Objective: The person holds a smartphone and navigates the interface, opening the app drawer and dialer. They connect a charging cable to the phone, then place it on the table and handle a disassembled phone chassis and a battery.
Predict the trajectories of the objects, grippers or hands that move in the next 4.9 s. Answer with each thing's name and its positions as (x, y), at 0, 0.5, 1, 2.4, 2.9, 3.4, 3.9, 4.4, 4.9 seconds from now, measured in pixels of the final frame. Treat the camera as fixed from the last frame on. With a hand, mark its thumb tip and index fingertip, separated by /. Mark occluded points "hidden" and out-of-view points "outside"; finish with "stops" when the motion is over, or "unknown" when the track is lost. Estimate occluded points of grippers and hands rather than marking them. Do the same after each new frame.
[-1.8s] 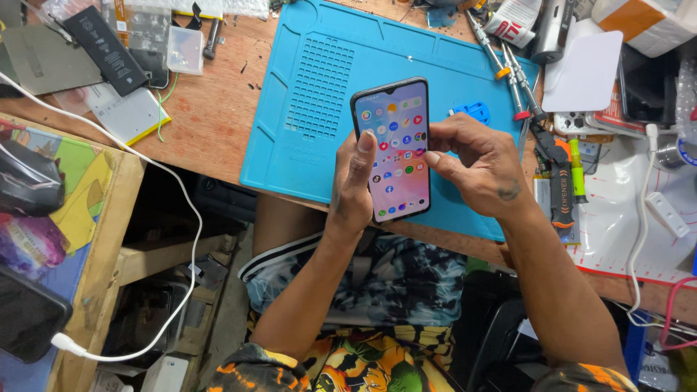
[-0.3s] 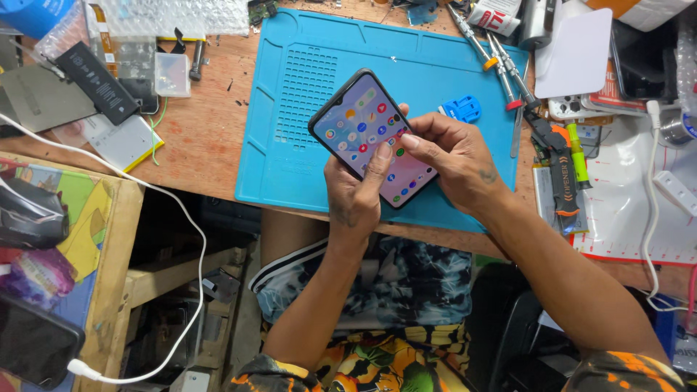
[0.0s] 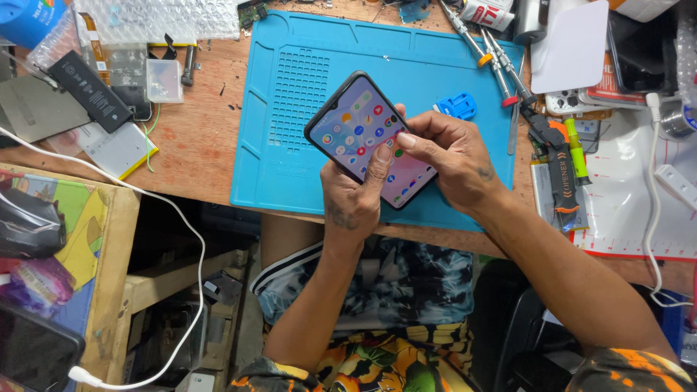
smartphone with lit screen: (371, 139) (372, 141) (378, 144) (394, 174) stops
left hand: (387, 146)/(392, 125) (386, 149)/(393, 132) (394, 155)/(403, 142) (372, 158)/(380, 145) (376, 159)/(380, 148) (376, 157)/(380, 147) (375, 161)/(379, 148) stops
right hand: (407, 139)/(397, 134) (409, 138)/(400, 135) (406, 136)/(405, 145) (411, 155)/(405, 145) (422, 128)/(404, 142) stops

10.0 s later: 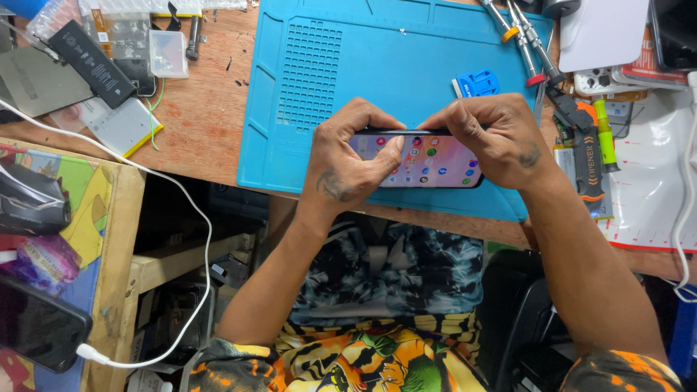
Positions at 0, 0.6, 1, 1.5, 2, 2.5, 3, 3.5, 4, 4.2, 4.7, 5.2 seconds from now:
smartphone with lit screen: (413, 158) (414, 158) (413, 157) (413, 157) (413, 157) (413, 157) (412, 157) (412, 158) (413, 157) (414, 140) (418, 61) (392, 60)
left hand: (399, 140)/(399, 131) (408, 140)/(399, 131) (403, 132)/(397, 133) (410, 135)/(400, 131) (404, 127)/(397, 129) (396, 144)/(396, 130) (391, 136)/(397, 129) (399, 114)/(395, 128) (344, 91)/(384, 94) (304, 72)/(352, 54) (376, 89)/(387, 50) (348, 85)/(362, 43)
right hand: (447, 115)/(426, 127) (448, 111)/(426, 126) (451, 110)/(428, 126) (451, 110)/(428, 125) (450, 110)/(427, 125) (450, 110)/(426, 125) (450, 109)/(427, 125) (449, 109)/(426, 125) (435, 123)/(429, 135) (446, 101)/(434, 113) (461, 78)/(437, 56) (419, 137)/(426, 51)

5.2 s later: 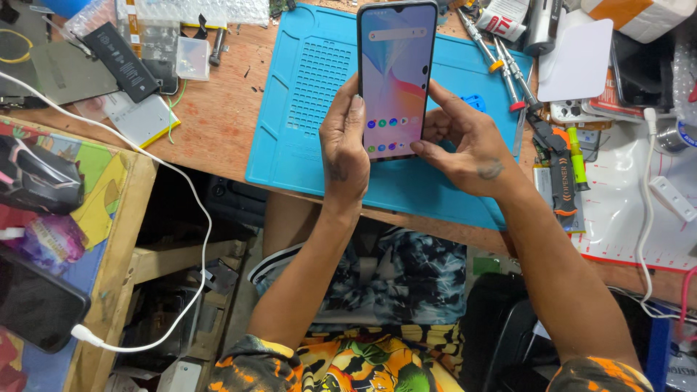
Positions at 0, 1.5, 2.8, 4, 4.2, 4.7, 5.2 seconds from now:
smartphone with lit screen: (395, 82) (416, 85) (414, 69) (415, 83) (414, 76) (414, 70) (395, 66)
left hand: (356, 100)/(370, 65) (400, 105)/(398, 62) (371, 101)/(380, 69) (393, 107)/(390, 60) (384, 110)/(386, 59) (377, 105)/(381, 61) (363, 97)/(362, 57)
right hand: (415, 151)/(425, 76) (445, 158)/(417, 87) (427, 158)/(448, 64) (434, 151)/(425, 73) (438, 157)/(435, 64) (432, 155)/(445, 59) (475, 99)/(480, 61)

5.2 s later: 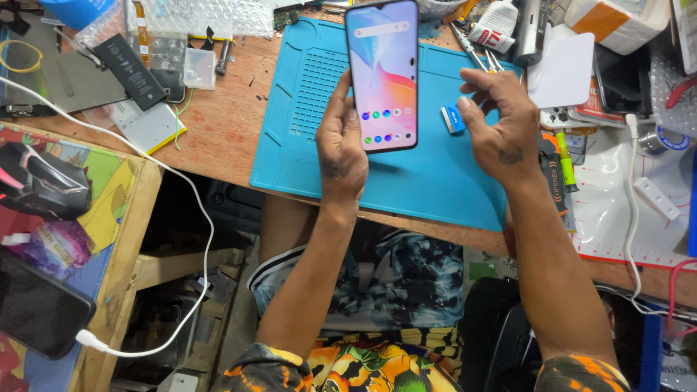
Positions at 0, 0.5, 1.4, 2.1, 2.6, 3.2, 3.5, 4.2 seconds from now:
smartphone with lit screen: (384, 76) (387, 79) (397, 63) (400, 69) (395, 73) stops
small blue plastic scraper: (457, 118) (473, 98) (468, 94) stops
left hand: (355, 105)/(353, 68) (354, 110)/(356, 70) (376, 107)/(366, 60) outside outside outside outside (360, 76)/(354, 47)
right hand: (461, 106)/(464, 71) (458, 107)/(472, 75) (378, 133)/(411, 53) (387, 127)/(429, 45) (390, 129)/(428, 45) (390, 129)/(428, 45) (389, 129)/(425, 46) (382, 137)/(423, 53)

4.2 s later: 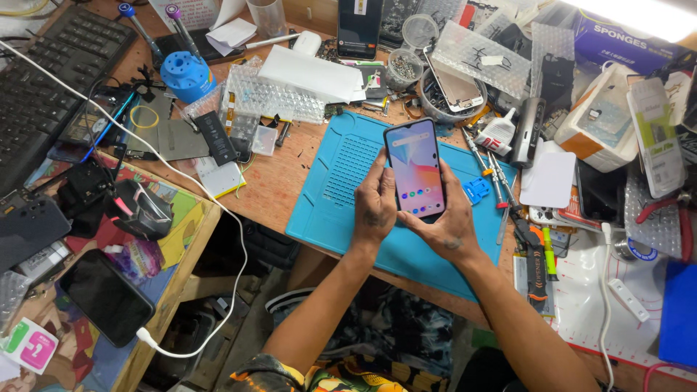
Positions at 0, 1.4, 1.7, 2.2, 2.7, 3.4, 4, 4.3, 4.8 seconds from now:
smartphone with lit screen: (415, 169) (407, 186) (407, 191) (408, 191) (407, 190) (403, 189) (408, 191) stops
left hand: (388, 168)/(388, 145) (384, 168)/(394, 150) (387, 170)/(395, 151) (387, 177)/(390, 158) (385, 173)/(388, 156) (379, 174)/(387, 154) (385, 175)/(391, 157) stops
right hand: (400, 216)/(440, 158) (424, 188)/(431, 190) (425, 187)/(428, 189) (423, 188)/(428, 190) (434, 194)/(430, 186) (417, 232)/(426, 180) (412, 205)/(428, 189) (433, 193)/(431, 187) (405, 222)/(428, 188)

